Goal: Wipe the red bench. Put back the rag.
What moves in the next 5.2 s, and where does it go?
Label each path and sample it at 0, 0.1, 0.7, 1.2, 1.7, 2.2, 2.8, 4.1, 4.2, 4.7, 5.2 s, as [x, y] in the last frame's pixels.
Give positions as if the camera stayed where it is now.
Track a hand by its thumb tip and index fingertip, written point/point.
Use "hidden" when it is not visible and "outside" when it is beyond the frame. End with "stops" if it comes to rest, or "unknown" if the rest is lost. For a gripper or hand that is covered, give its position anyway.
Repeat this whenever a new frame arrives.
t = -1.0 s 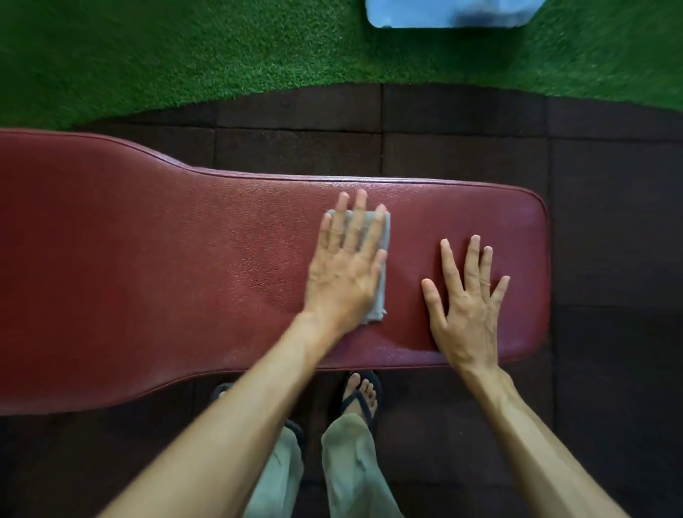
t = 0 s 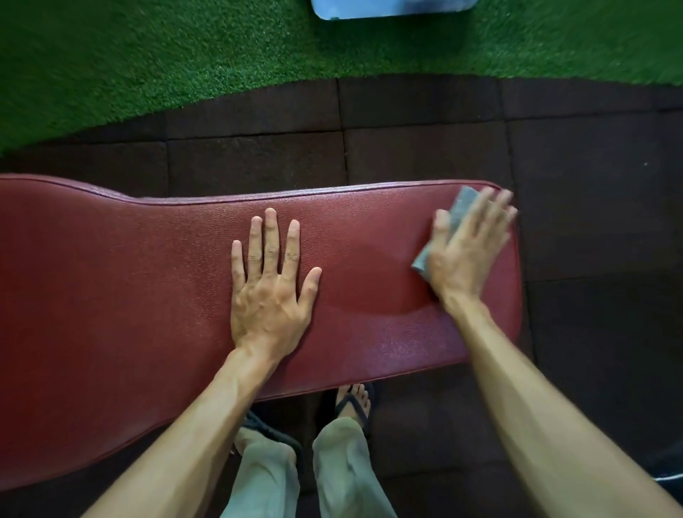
small gray rag: [450, 235] [379, 267] [376, 291] [387, 302] outside outside outside outside outside outside outside
left hand: [312, 269]/[286, 223] [311, 269]/[286, 223] [311, 270]/[285, 225] [310, 270]/[286, 226] outside/[346, 450] outside outside outside outside outside outside
right hand: [429, 222]/[473, 198] [359, 256]/[392, 212] [351, 288]/[373, 239] [376, 307]/[383, 270] outside/[449, 458] outside outside outside outside outside outside

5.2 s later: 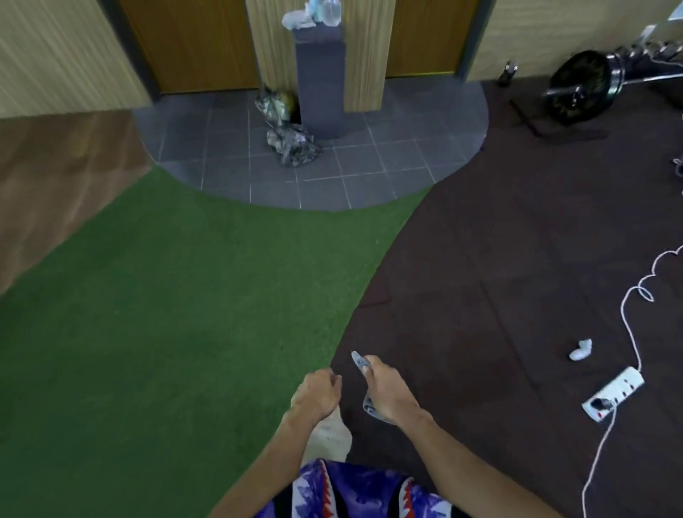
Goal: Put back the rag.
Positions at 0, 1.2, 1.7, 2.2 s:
small gray rag: [366, 382] [350, 72] [333, 29] [315, 30]
left hand: [337, 368]/[332, 383] [334, 72]/[331, 82] [313, 24]/[312, 31] [304, 30]/[302, 35]
right hand: [366, 357]/[363, 359] [348, 60]/[345, 65] [329, 20]/[327, 25] [318, 28]/[312, 30]

